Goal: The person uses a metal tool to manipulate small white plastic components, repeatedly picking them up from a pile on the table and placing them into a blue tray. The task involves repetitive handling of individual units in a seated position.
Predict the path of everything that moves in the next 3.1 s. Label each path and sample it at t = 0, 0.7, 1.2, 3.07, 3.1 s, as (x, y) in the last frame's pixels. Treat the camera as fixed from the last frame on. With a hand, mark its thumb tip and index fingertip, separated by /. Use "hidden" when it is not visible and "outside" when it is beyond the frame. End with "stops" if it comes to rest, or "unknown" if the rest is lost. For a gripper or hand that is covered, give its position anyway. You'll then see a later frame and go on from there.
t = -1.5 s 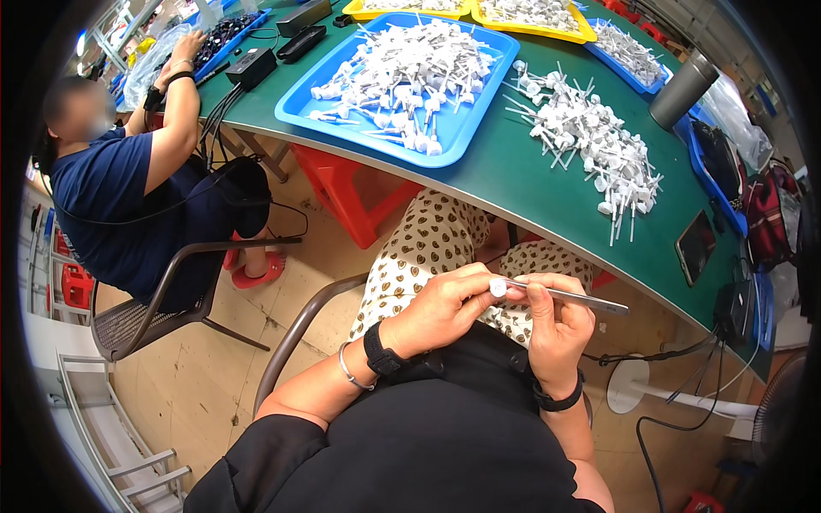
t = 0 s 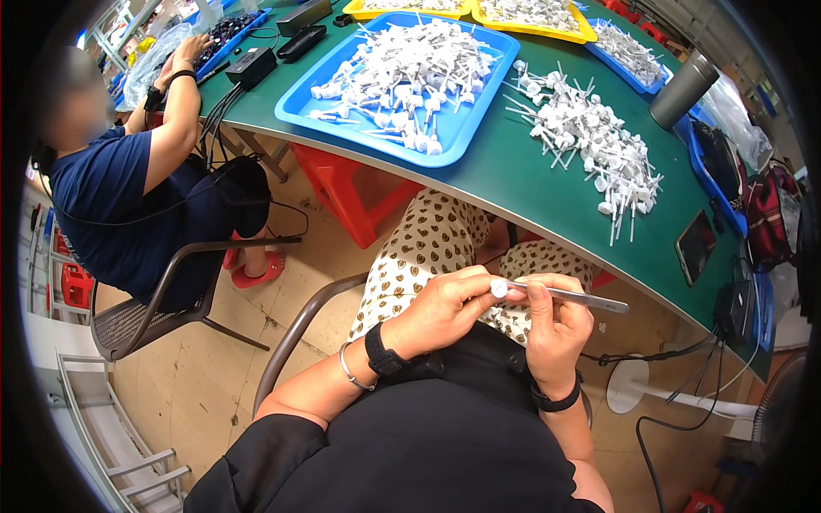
small white plastic component: (499, 287) (499, 288) (499, 287) (500, 276) (500, 268)
metal tweezers: (570, 296) (570, 300) (571, 296) (599, 300) (601, 298)
left hand: (497, 295)/(509, 287) (498, 297)/(510, 289) (497, 298)/(510, 290) (503, 286)/(518, 270) (504, 281)/(518, 264)
right hand: (533, 285)/(531, 280) (529, 288)/(529, 280) (532, 285)/(531, 280) (567, 287)/(564, 276) (572, 287)/(568, 276)

